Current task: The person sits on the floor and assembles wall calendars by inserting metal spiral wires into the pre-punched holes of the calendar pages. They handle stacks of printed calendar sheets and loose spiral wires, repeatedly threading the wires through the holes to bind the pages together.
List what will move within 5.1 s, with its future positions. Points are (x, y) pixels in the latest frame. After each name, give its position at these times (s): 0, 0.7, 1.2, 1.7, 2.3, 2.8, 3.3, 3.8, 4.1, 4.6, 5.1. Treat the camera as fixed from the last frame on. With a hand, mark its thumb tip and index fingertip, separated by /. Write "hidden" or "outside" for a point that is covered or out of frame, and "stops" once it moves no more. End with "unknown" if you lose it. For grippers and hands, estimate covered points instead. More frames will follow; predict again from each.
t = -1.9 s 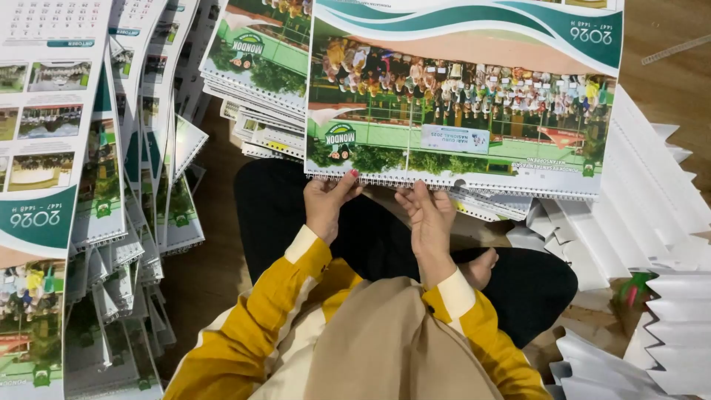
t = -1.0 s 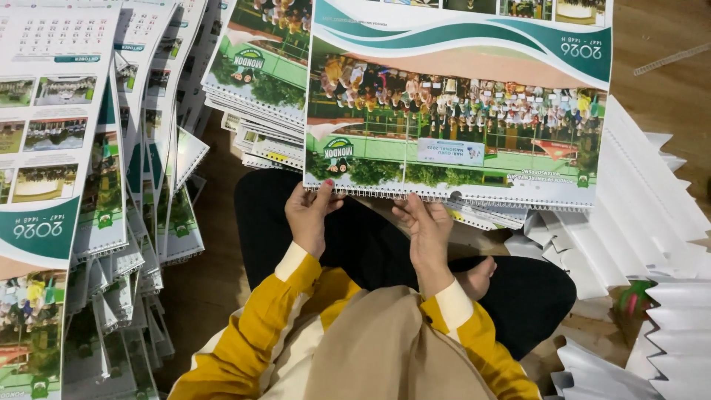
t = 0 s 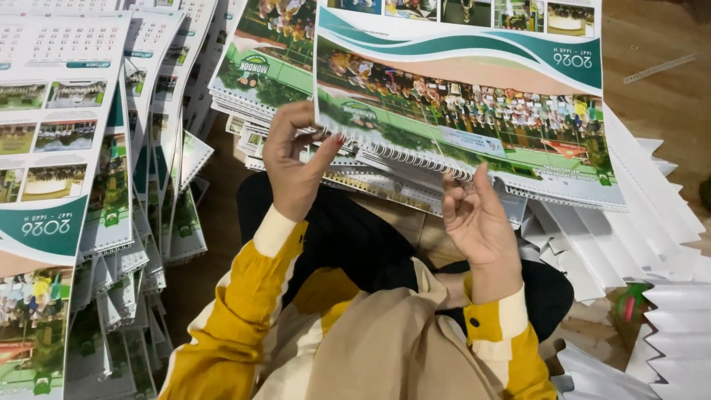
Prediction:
spiral-bound 2026 wall calendar: (458, 80) (468, 69) (454, 69) (448, 67) (448, 69) (459, 71) (454, 73) (454, 73) (453, 73) (444, 83) (445, 89)
left hand: (342, 132)/(328, 118) (384, 89)/(374, 85) (372, 108)/(365, 104) (362, 136)/(372, 121) (368, 149)/(379, 141) (384, 150)/(391, 139) (386, 156)/(393, 143) (383, 167)/(395, 161) (361, 206)/(358, 165) (364, 223)/(365, 220) (371, 216)/(364, 218)
right hand: (485, 169)/(455, 175) (511, 155)/(471, 165) (511, 142)/(470, 158) (498, 146)/(462, 166) (496, 154)/(459, 178) (410, 176)/(411, 150) (412, 175)/(401, 162) (410, 182)/(402, 164) (398, 200)/(390, 191) (409, 236)/(404, 241) (443, 189)/(448, 205)

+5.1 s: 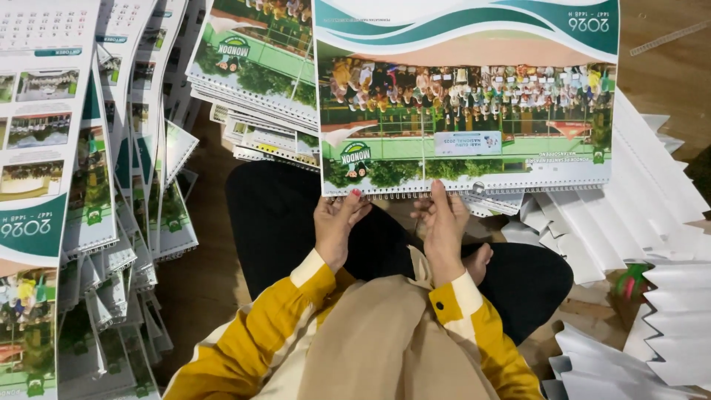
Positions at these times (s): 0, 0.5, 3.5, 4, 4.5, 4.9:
spiral-bound 2026 wall calendar: (464, 76) (440, 81) hidden hidden hidden hidden
set of punched 2026 calendar sheets: (260, 47) (260, 47) (260, 47) (260, 47) (414, 31) (432, 30)
left hand: (356, 190)/(350, 191) (379, 191)/(372, 206) unknown
right hand: (436, 181)/(436, 199) (412, 200)/(410, 207) (496, 199)/(493, 182) (518, 190)/(508, 173) (504, 180)/(500, 165) (499, 184)/(509, 172)

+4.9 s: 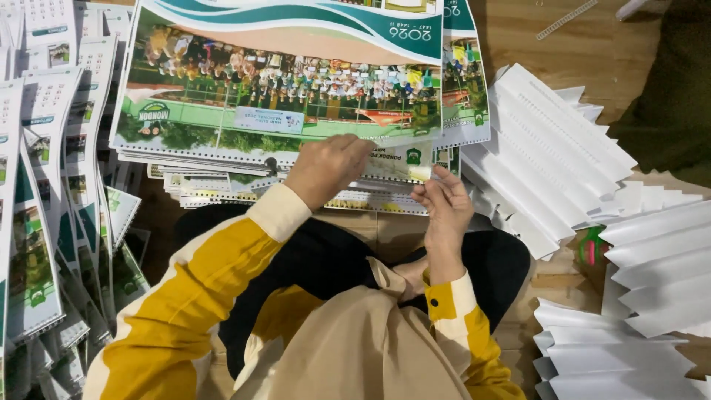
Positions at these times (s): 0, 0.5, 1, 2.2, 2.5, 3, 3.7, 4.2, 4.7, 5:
set of punched 2026 calendar sheets: (283, 67) (292, 78) (291, 77) (281, 64) (284, 66) (291, 70) (281, 59) (284, 78) stops
left hand: (364, 152)/(370, 149) (379, 189)/(382, 169) (380, 187)/(385, 162) (387, 181)/(400, 167) (368, 131)/(377, 125) (396, 165)/(406, 165) (345, 104)/(362, 92) (394, 187)/(407, 152) stops
right hand: (429, 182)/(436, 169) (445, 186)/(443, 173) (433, 184)/(446, 168) (423, 183)/(442, 163) (437, 179)/(448, 159) (437, 188)/(445, 172) (425, 194)/(427, 176) (427, 198)/(427, 187) (428, 196)/(429, 184) (440, 189)/(435, 180)

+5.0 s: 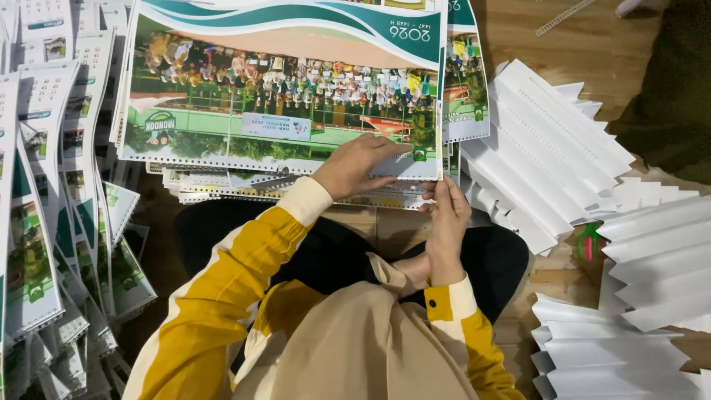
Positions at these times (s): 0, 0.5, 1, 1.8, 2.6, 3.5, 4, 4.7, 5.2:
left hand: (393, 179)/(409, 150) (392, 179)/(402, 141) (396, 182)/(401, 142) (378, 128)/(395, 124) (397, 180)/(405, 145) (383, 129)/(424, 123) (389, 181)/(400, 152) (376, 120)/(399, 112) (384, 143)/(428, 143)
right hand: (440, 183)/(435, 175) (440, 184)/(437, 177) (430, 186)/(433, 172) (431, 187)/(434, 175) (444, 165)/(440, 170) (433, 171)/(433, 157) (432, 174)/(434, 156) (430, 184)/(429, 168) (428, 178)/(427, 165)

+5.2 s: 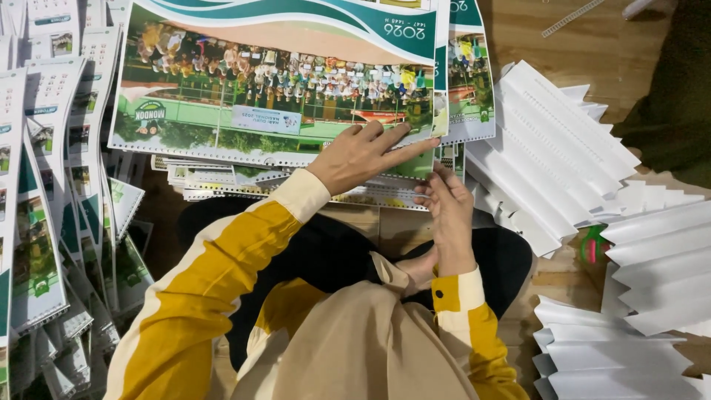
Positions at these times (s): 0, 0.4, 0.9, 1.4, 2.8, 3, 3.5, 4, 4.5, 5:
set of punched 2026 calendar sheets: (278, 64) (277, 66) (275, 65) (275, 61) (272, 59) (272, 59) (272, 56) (274, 59) (267, 48) (256, 50)
left hand: (390, 142)/(435, 142) (386, 152)/(434, 149) (386, 166)/(419, 163) (397, 153)/(422, 148) (391, 176)/(409, 118) (391, 176)/(407, 125) (351, 91)/(359, 87) (382, 134)/(401, 131) (397, 141)/(397, 120) (347, 75)/(354, 58)
right hand: (433, 177)/(432, 165) (434, 177)/(429, 166) (433, 176)/(430, 167) (434, 174)/(430, 166) (427, 173)/(435, 158) (424, 171)/(434, 158) (429, 169)/(434, 156) (436, 163)/(444, 142) (447, 132)/(441, 111) (453, 143)/(452, 124)

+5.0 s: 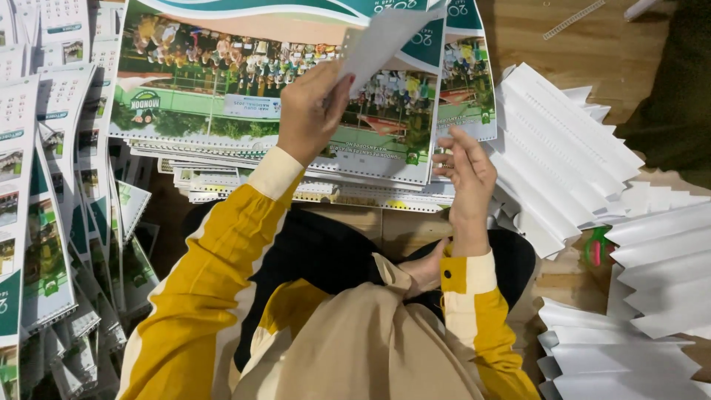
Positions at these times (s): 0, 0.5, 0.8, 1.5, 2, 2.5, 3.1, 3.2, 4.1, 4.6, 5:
set of punched 2026 calendar sheets: (261, 58) (236, 54) (231, 53) (276, 69) (308, 98) (318, 105) (330, 108) (346, 101) (307, 105) (271, 146) (267, 146)
left hand: (350, 81)/(356, 65) (232, 22)/(230, 72) (226, 28)/(227, 81) (386, 203)/(396, 196) (297, 271)/(248, 242) (145, 203)/(89, 224) (268, 252)/(262, 229) (305, 256)/(307, 234) (232, 311)/(209, 273) (196, 289)/(212, 289) (174, 297)/(168, 296)
right hand: (455, 147)/(454, 128) (436, 177)/(429, 165) (429, 180)/(422, 166) (469, 170)/(433, 162) (428, 189)/(445, 163) (416, 199)/(434, 176) (414, 195)/(421, 181) (445, 170)/(454, 157) (343, 224)/(358, 206) (469, 204)/(485, 183) (464, 222)/(497, 194)

